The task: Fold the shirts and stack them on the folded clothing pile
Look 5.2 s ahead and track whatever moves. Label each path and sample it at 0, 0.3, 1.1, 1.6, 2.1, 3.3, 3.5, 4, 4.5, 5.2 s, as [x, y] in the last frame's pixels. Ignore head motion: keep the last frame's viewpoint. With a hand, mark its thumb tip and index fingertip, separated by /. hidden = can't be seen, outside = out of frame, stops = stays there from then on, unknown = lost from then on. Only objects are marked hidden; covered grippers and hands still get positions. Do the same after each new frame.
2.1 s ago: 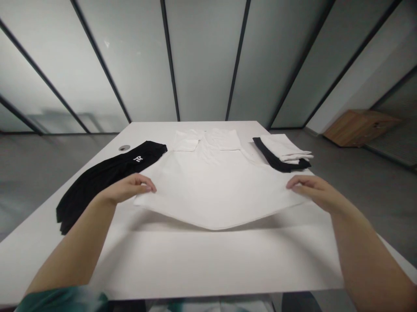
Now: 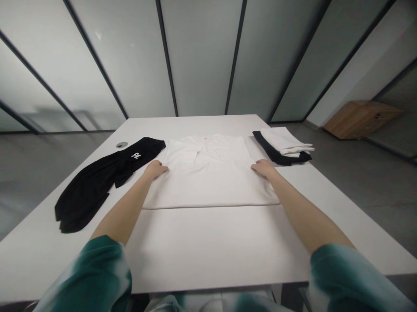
white shirt: [210, 172] [210, 171] [208, 165] [207, 160] [207, 160] [206, 167] [207, 168] [211, 175] [211, 175] [216, 142]
left hand: [167, 169]/[163, 167] [163, 165]/[159, 159] [157, 139]/[156, 143] [170, 141]/[165, 134] [179, 156]/[173, 148] [195, 167]/[191, 156] [196, 170]/[190, 161] [186, 159]/[181, 157] [187, 156]/[185, 152] [174, 119]/[174, 111]
right hand: [252, 167]/[253, 163] [254, 164]/[254, 160] [261, 137]/[259, 134] [241, 137]/[247, 128] [232, 154]/[234, 145] [221, 163]/[227, 157] [220, 164]/[225, 156] [240, 162]/[244, 159] [241, 161]/[241, 158] [266, 123]/[270, 116]

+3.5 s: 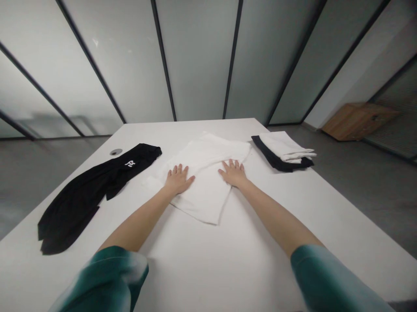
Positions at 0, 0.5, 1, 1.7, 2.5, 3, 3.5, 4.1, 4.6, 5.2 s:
white shirt: [205, 175] [210, 183] [210, 183] [213, 149] [204, 167] [205, 167] [203, 173] [203, 177] [203, 173] [202, 169]
left hand: [194, 178]/[187, 168] [182, 167]/[178, 164] [184, 163]/[182, 159] [169, 127]/[169, 119] [158, 159]/[156, 151] [186, 191]/[187, 180] [174, 177]/[172, 168] [187, 182]/[182, 173] [197, 203]/[193, 185] [190, 194]/[193, 191]
right hand: [219, 171]/[223, 163] [239, 169]/[243, 165] [240, 167]/[240, 164] [265, 129]/[269, 122] [264, 162]/[262, 159] [237, 177]/[231, 171] [235, 177]/[231, 176] [229, 182]/[228, 185] [223, 187]/[223, 189] [213, 200]/[211, 189]

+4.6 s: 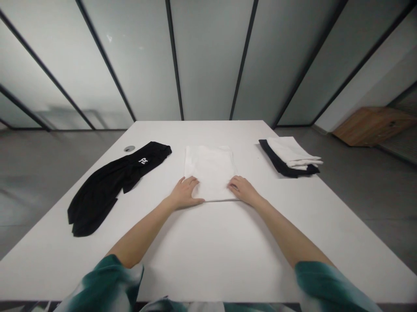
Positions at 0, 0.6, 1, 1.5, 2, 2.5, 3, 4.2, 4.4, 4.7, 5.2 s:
left hand: [204, 200]/[200, 184] [198, 192]/[200, 190] [194, 195]/[197, 192] [191, 159]/[192, 160] [205, 169]/[204, 161] [200, 178]/[199, 169] [200, 178]/[199, 169] [186, 166]/[187, 168] stops
right hand: [229, 187]/[228, 189] [218, 199]/[217, 188] [241, 190]/[228, 182] [241, 165]/[238, 167] [226, 170]/[226, 160] [226, 180]/[226, 171] [226, 180]/[226, 171] [238, 173]/[243, 174] [234, 175]/[242, 174] [232, 174]/[238, 173] [231, 171]/[230, 167]

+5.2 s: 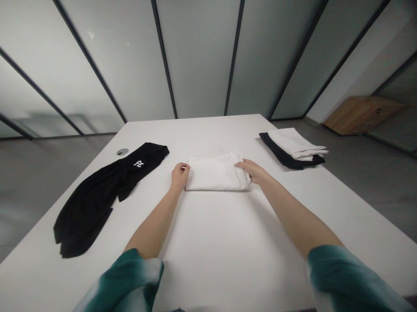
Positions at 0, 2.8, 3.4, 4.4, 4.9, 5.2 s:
white shirt: [218, 172] [297, 140] stops
black T-shirt with white lettering: [104, 187] [104, 187] [104, 187] [104, 187] [107, 188] [164, 169]
left hand: [188, 166]/[189, 168] [188, 167]/[188, 169] [193, 171]/[194, 172] [190, 169]/[191, 170] [153, 170]/[142, 166] [190, 177]/[191, 171]
right hand: [235, 167]/[234, 163] [320, 157]/[319, 158] [237, 166]/[238, 168] [236, 170]/[234, 171] stops

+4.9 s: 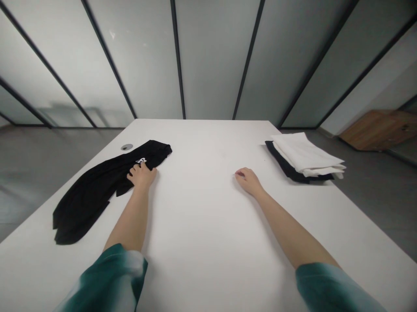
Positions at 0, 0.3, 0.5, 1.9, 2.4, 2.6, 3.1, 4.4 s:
black T-shirt with white lettering: [106, 181] [162, 168] [193, 164] [192, 168] [204, 200] [211, 190] [215, 212] [215, 193]
left hand: [153, 168]/[143, 162] [189, 178]/[191, 173] [195, 179]/[202, 176] [216, 194]/[224, 194] [211, 185]/[211, 177] [199, 184]/[194, 178] [223, 174]/[221, 145] [187, 142]/[186, 140]
right hand: [237, 175]/[234, 176] [236, 175]/[234, 174] [241, 172]/[237, 168] [217, 187]/[218, 186] [238, 201]/[229, 203] [250, 179]/[241, 178] [238, 161]/[234, 163] [258, 144]/[255, 138]

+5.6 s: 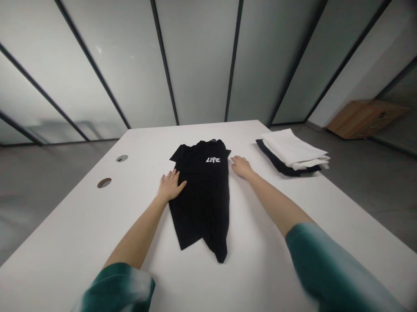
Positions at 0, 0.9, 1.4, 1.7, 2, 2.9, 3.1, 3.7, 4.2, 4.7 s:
black T-shirt with white lettering: [204, 191] [204, 193] [205, 192] [207, 186] [208, 185] [216, 180] [216, 178] [211, 176] stops
right hand: [233, 165]/[230, 160] [230, 154]/[232, 154] [247, 141]/[248, 144] [240, 154]/[242, 148] [232, 179]/[236, 170] [240, 177]/[238, 172] [247, 177]/[245, 175] [235, 184]/[236, 183] [225, 188]/[217, 187] [243, 190]/[244, 188]

